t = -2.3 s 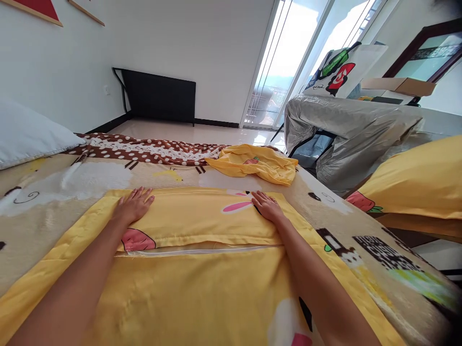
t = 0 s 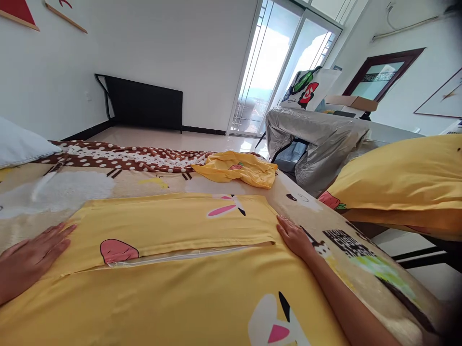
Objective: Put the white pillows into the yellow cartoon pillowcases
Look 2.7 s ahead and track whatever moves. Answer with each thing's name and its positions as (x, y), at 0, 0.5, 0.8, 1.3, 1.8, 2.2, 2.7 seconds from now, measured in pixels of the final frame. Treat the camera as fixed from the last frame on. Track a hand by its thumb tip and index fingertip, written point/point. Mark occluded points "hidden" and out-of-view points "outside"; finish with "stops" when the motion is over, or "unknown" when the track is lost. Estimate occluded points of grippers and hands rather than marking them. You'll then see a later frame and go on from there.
right hand: (279, 226)/(277, 217) (301, 242)/(302, 249) (305, 240)/(303, 242) (205, 272)/(204, 264) (201, 276)/(204, 281) (199, 292)/(207, 296) (200, 292)/(205, 295)

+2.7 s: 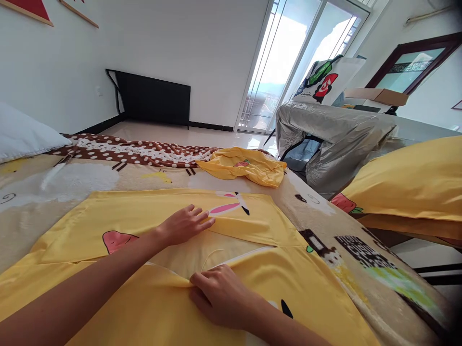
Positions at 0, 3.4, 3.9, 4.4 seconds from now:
yellow cartoon pillowcase: (180, 277) (165, 250) (166, 248) (142, 236)
white pillow: (25, 135) hidden hidden outside
right hand: (196, 292)/(201, 296) (203, 229)/(197, 221) (198, 234)/(194, 226) (104, 249)/(102, 248)

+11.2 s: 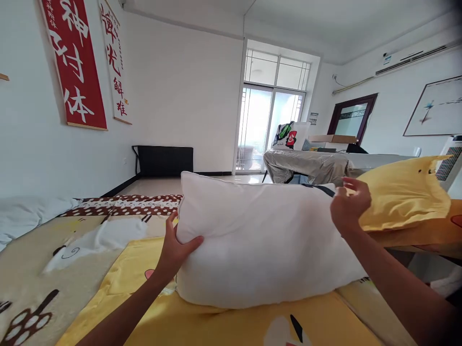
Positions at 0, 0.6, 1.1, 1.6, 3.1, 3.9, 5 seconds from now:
yellow cartoon pillowcase: (209, 320) (209, 320) (201, 342) outside outside outside outside
white pillow: (263, 242) (266, 246) (307, 249) (322, 259) (314, 246) (329, 249) (327, 268)
left hand: (201, 233)/(180, 213) (199, 263)/(189, 227) unknown
right hand: (338, 182)/(335, 177) (204, 185)/(211, 200) (175, 289)/(184, 259) (187, 286)/(188, 260) (190, 342)/(193, 320) (198, 337)/(183, 321) (194, 339)/(181, 317)

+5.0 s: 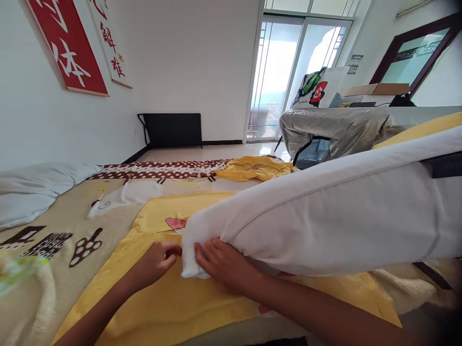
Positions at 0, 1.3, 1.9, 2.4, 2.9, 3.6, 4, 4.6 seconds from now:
yellow cartoon pillowcase: (199, 293) (222, 259) stops
white pillow: (336, 213) (300, 201) (276, 200) (298, 194) (307, 204) (293, 180) (279, 171) (288, 177)
left hand: (175, 256)/(180, 263) (237, 212)/(237, 204) (229, 223)/(224, 236) (245, 177)/(243, 183) (239, 185)/(239, 194) (219, 177)/(217, 181) (212, 177)/(213, 184) (221, 177)/(219, 183)
right hand: (208, 260)/(197, 247) (237, 203)/(229, 193) (234, 194)/(231, 193) (240, 188)/(242, 188) (242, 185)/(236, 183) (221, 184)/(226, 168) unknown

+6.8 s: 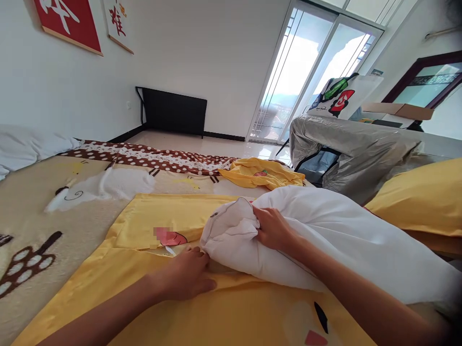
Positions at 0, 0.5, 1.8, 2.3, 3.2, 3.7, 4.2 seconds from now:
yellow cartoon pillowcase: (199, 303) (200, 294) (212, 291) (204, 301) (206, 291) (200, 289) (197, 296)
white pillow: (325, 240) (324, 241) (348, 227) (328, 222) (359, 246) (360, 261) hidden
left hand: (212, 283)/(208, 274) (195, 263)/(197, 268) (220, 190)/(223, 192) (203, 205)/(200, 202) (205, 203)/(200, 203) (238, 184)/(229, 183) (226, 199)/(219, 198)
right hand: (253, 228)/(248, 221) (255, 233)/(255, 233) (220, 215)/(217, 211) (222, 205)/(219, 201) (232, 216)/(231, 215) (223, 205)/(220, 199) unknown

